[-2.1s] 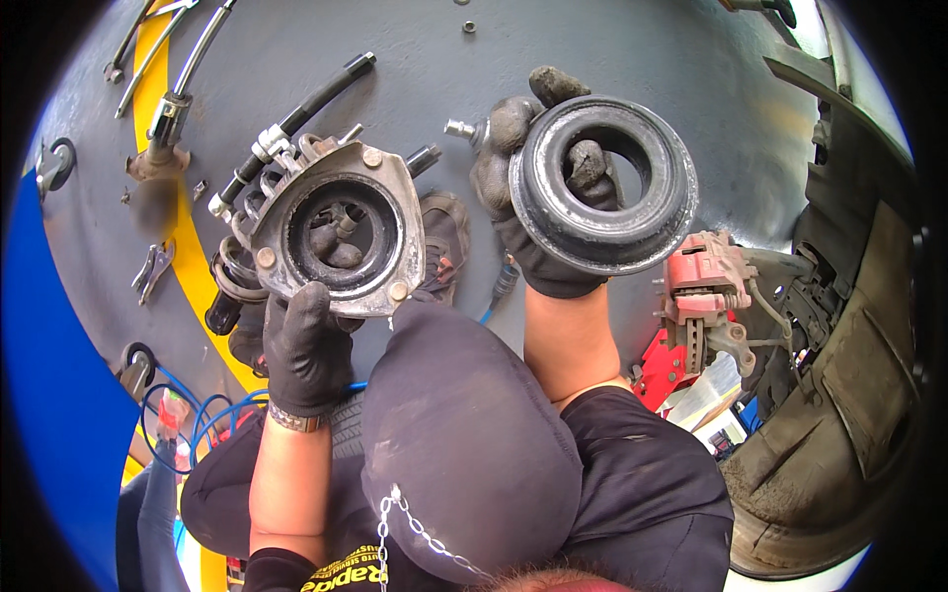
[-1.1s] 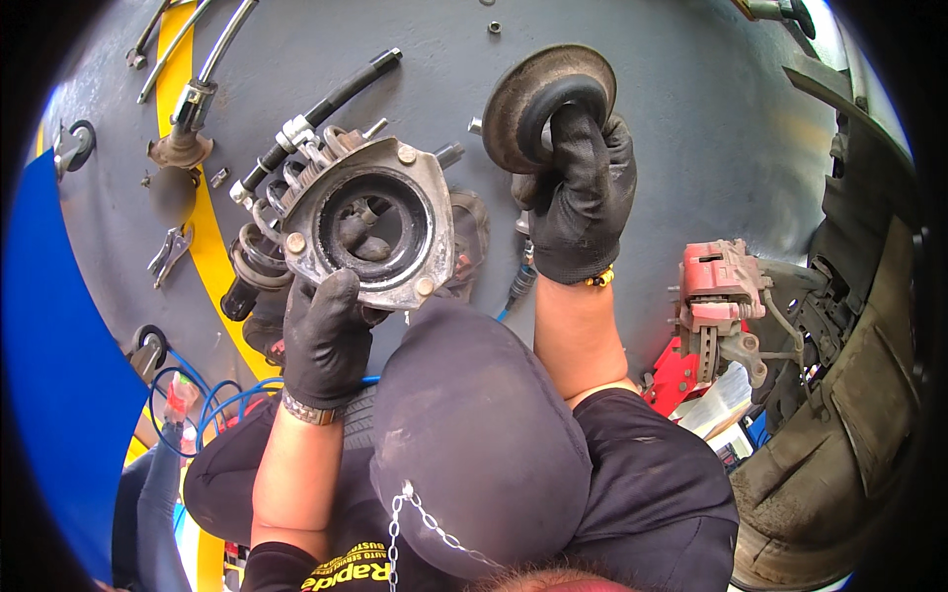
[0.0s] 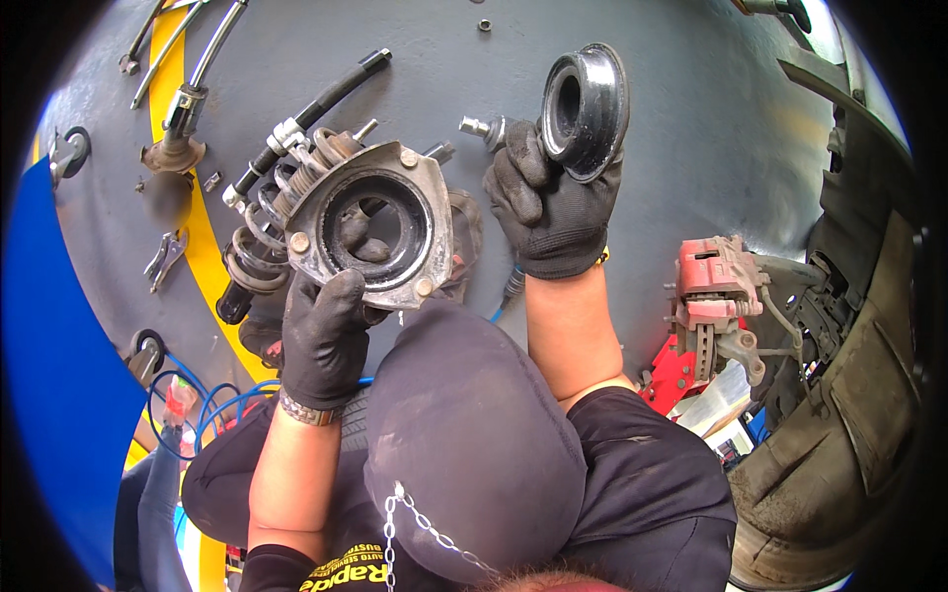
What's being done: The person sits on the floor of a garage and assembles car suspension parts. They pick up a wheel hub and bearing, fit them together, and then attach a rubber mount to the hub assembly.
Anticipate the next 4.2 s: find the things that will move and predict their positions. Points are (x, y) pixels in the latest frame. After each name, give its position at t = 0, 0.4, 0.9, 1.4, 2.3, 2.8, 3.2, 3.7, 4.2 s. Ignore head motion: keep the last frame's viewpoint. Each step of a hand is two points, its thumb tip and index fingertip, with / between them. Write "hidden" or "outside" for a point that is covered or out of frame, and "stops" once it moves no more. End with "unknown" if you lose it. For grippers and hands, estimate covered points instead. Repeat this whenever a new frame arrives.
triangular metal strut mount with studs: (372, 225) (371, 228) (382, 228) (389, 227) (367, 191) (394, 191) (459, 180) (210, 483) (223, 591)
round black bearing ring: (584, 112) (566, 115) (500, 140) (576, 166) (428, 194) (414, 203) (479, 185) hidden hidden
left hand: (343, 270)/(354, 223) (342, 270)/(353, 222) (354, 267)/(361, 221) (364, 264)/(372, 225) (369, 246)/(376, 225) (388, 263)/(391, 234) (443, 258)/(442, 244) (349, 501)/(289, 453) (256, 556)/(224, 555)
right hand: (596, 120)/(557, 134) (586, 115)/(551, 128) (508, 142)/(519, 160) (595, 159)/(540, 152) (454, 190)/(443, 170) (448, 205)/(470, 149) (470, 195)/(464, 155) (183, 465)/(145, 425) outside/(155, 586)

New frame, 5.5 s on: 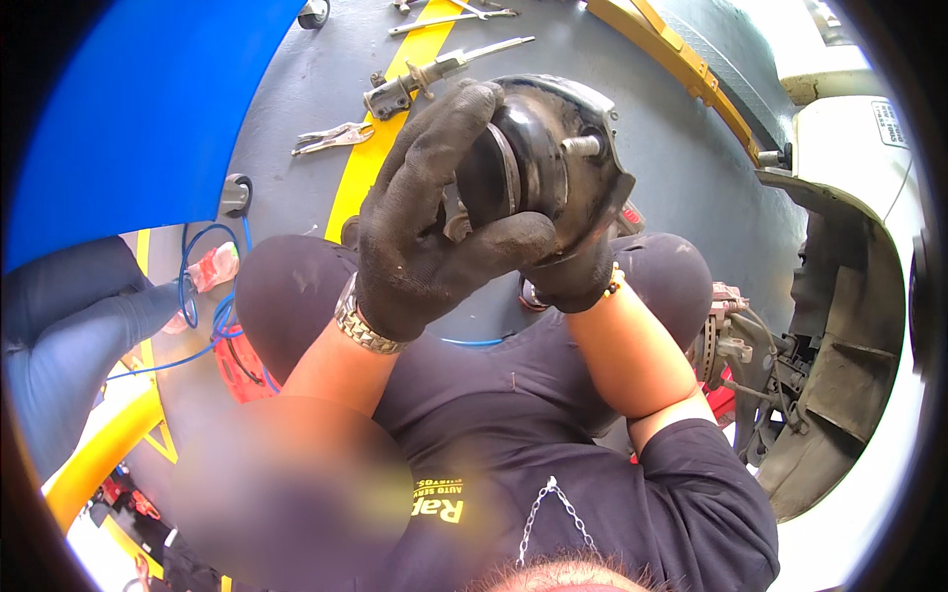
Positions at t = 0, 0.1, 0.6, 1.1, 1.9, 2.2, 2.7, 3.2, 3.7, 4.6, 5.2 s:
triangular metal strut mount with studs: (555, 160) (540, 155) (454, 181) (440, 185) (434, 192) (420, 154) (445, 114) (455, 160) (468, 144) (656, 108) (660, 86)
round black bearing ring: hidden hidden (464, 179) (444, 174) (437, 183) (423, 150) (446, 116) (455, 157) (467, 138) (658, 99) (658, 82)
left hand: (524, 222)/(472, 90) (519, 220)/(460, 91) (506, 217)/(464, 135) (489, 219)/(452, 145) (517, 226)/(483, 118) (460, 204)/(408, 132) (383, 169)/(426, 119) (441, 204)/(438, 161) (442, 172)/(426, 125) (486, 247)/(450, 232) (476, 239)/(460, 232)
right hand: (469, 203)/(470, 128) (483, 197)/(485, 123) (457, 251)/(509, 82) (453, 229)/(484, 118) (477, 230)/(484, 136) (429, 211)/(457, 94) (472, 149)/(481, 90) (483, 169)/(459, 131) (497, 134)/(480, 100) (702, 115)/(678, 80) (657, 102)/(660, 77)

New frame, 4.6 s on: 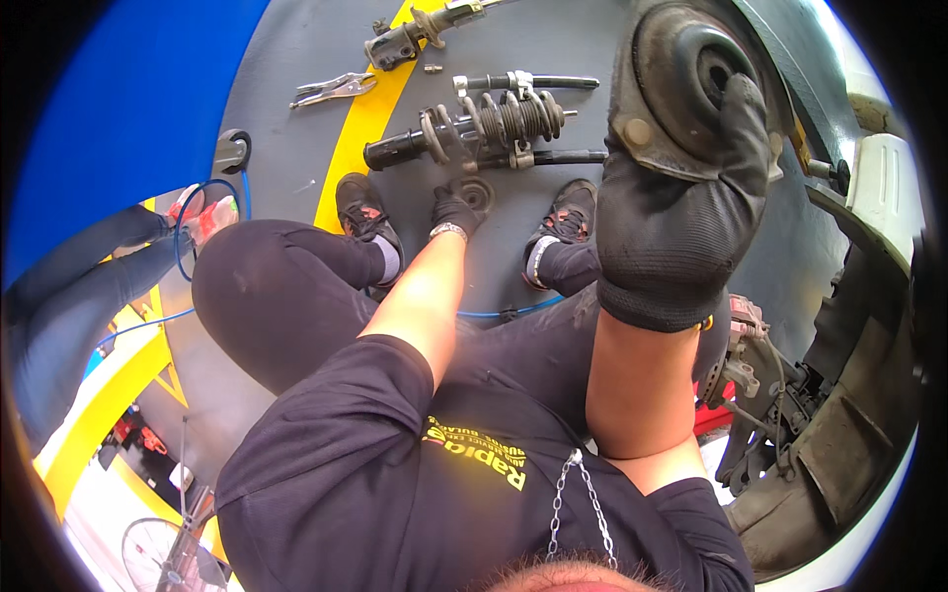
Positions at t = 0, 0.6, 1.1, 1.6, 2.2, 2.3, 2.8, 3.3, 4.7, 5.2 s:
triangular metal strut mount with studs: (696, 89) (707, 59) (776, 85) (687, 61) (496, 99) (499, 101) (442, 102) (468, 109) (519, 90) (539, 90)
round black bearing ring: (702, 77) (704, 53) (770, 71) (676, 49) (468, 85) (471, 94) hidden hidden hidden hidden
round metal spring seat plate: (472, 195) (469, 194) (490, 163) (405, 146) (331, 96) (368, 106) (304, 87) (351, 96) (495, 111) (500, 125)
left hand: (492, 205)/(455, 184) (483, 195)/(467, 185) (490, 157)/(519, 136) (336, 173)/(373, 114) (404, 145)/(291, 120) (420, 149)/(311, 147) (320, 162)/(309, 84) (412, 176)/(384, 102) (538, 254)/(431, 159) (541, 292)/(425, 191)
right hand: (765, 118)/(735, 57) (699, 82)/(709, 45) (820, 103)/(806, 54) (612, 99)/(691, 51) (440, 152)/(461, 59) (421, 148)/(453, 46) (361, 227)/(486, 76) (392, 248)/(579, 99) (660, 145)/(563, 48) (685, 144)/(590, 59)

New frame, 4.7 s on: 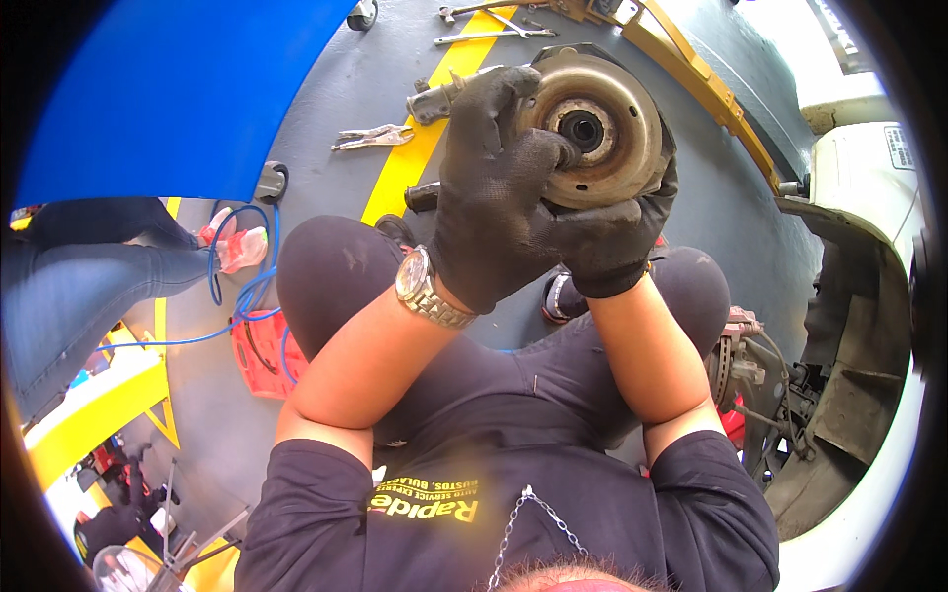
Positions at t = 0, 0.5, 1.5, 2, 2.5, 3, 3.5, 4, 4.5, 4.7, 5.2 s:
triangular metal strut mount with studs: (595, 121) (602, 125) (607, 125) (596, 130) (598, 131) (573, 113) (572, 115) (573, 126) stops
round metal spring seat plate: (584, 132) (590, 138) (598, 138) (583, 132) (584, 138) (500, 125) (518, 129) (493, 130) (474, 118) (493, 124) (489, 140)
left hand: (613, 216)/(568, 142) (623, 232)/(570, 155) (604, 199)/(573, 128) (614, 193)/(570, 70) (594, 199)/(566, 134) (570, 177)/(517, 95) (544, 183)/(554, 127) (543, 179)/(526, 140) (529, 165)/(514, 136) (534, 175)/(503, 135) (528, 192)/(509, 114)
right hand: (671, 152)/(623, 97) (683, 155)/(635, 104) (691, 160)/(647, 106) (687, 175)/(635, 110) (688, 167)/(637, 112) (640, 142)/(603, 98) (601, 139)/(587, 107) (591, 145)/(573, 117) (592, 153)/(565, 126) (590, 166)/(576, 123) (593, 158)/(565, 118)

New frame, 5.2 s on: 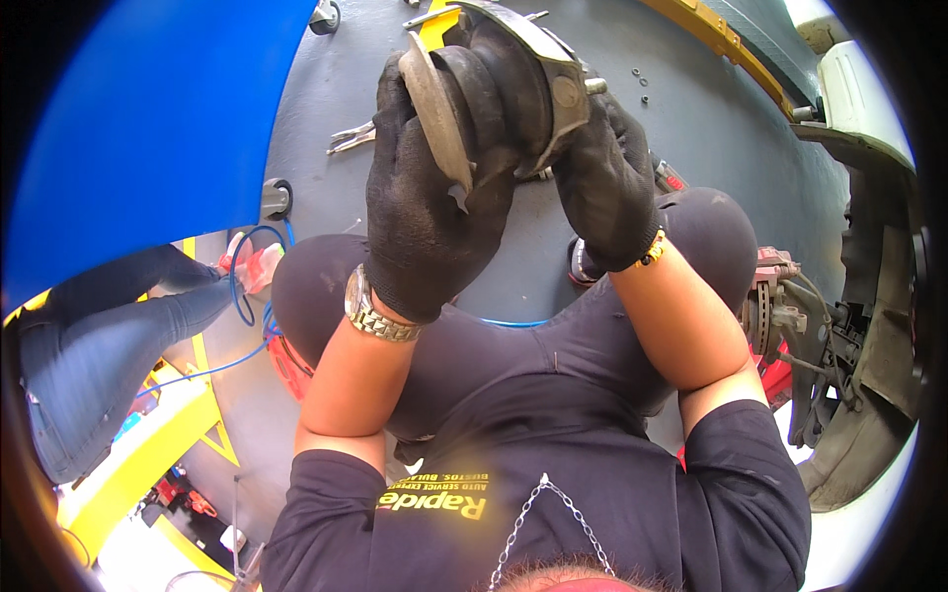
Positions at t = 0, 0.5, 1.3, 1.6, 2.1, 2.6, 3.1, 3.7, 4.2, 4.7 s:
triangular metal strut mount with studs: (533, 81) (549, 88) (526, 89) (524, 98) (510, 96) (503, 89) (508, 85) (520, 128) (527, 169) (533, 227)
round metal spring seat plate: (446, 118) (449, 115) (438, 118) (424, 108) (435, 122) (440, 118) (459, 127) (528, 248) (545, 287) (545, 348)
left hand: (504, 164)/(459, 86) (518, 159)/(440, 78) (507, 141)/(442, 73) (449, 131)/(445, 68) (354, 132)/(399, 52) (343, 123)/(404, 49) (401, 134)/(442, 64) (518, 207)/(458, 57) (516, 234)/(451, 62) (518, 281)/(478, 103)
right hand: (558, 113)/(521, 75) (578, 102)/(532, 63) (576, 108)/(532, 60) (578, 96)/(529, 60) (551, 101)/(504, 88) (560, 83)/(525, 50) (462, 195)/(565, 20) (535, 253)/(507, 40) (562, 357)/(544, 42) (597, 317)/(556, 99)

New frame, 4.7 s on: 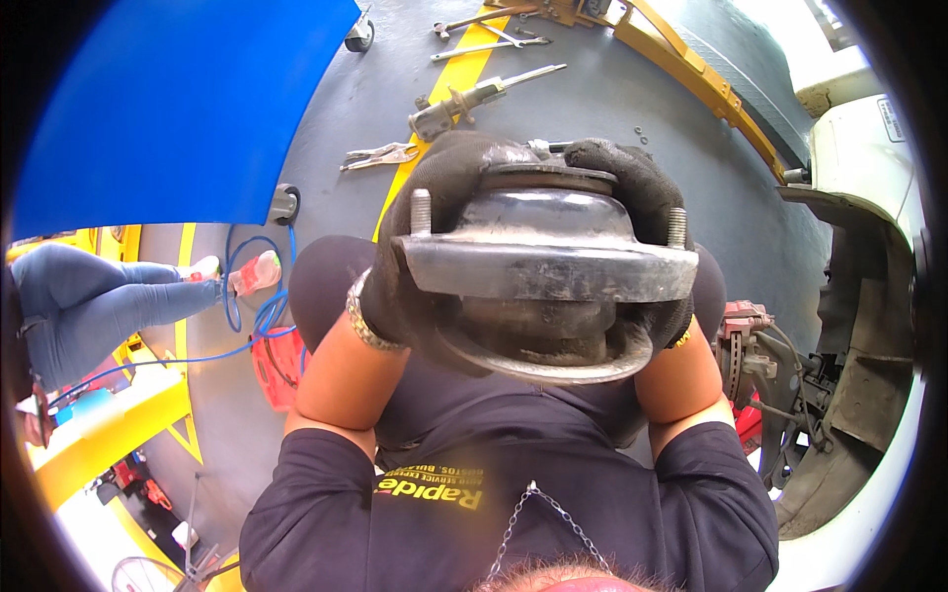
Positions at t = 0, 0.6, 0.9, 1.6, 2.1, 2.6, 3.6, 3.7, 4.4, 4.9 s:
triangular metal strut mount with studs: (545, 255) (527, 263) (526, 282) (514, 291) (518, 279) (508, 260) (500, 169) stops
round metal spring seat plate: (545, 349) (526, 355) hidden hidden hidden hidden (502, 180) (502, 179) (500, 172) (500, 171)
left hand: (525, 297)/(516, 154) (506, 283)/(481, 152) (491, 306)/(467, 208) (483, 328)/(469, 316) (497, 321)/(485, 317) (489, 294)/(468, 263) (492, 192)/(493, 149) (489, 193)/(495, 153) (480, 199)/(496, 161) (446, 154)/(476, 126)
right hand: (588, 326)/(574, 160) (534, 291)/(548, 180) (564, 276)/(575, 205) (569, 386)/(601, 200) (563, 346)/(606, 177) (545, 302)/(594, 156) (522, 189)/(513, 140) (524, 184)/(511, 137) (523, 171)/(504, 133) (524, 171)/(505, 135)

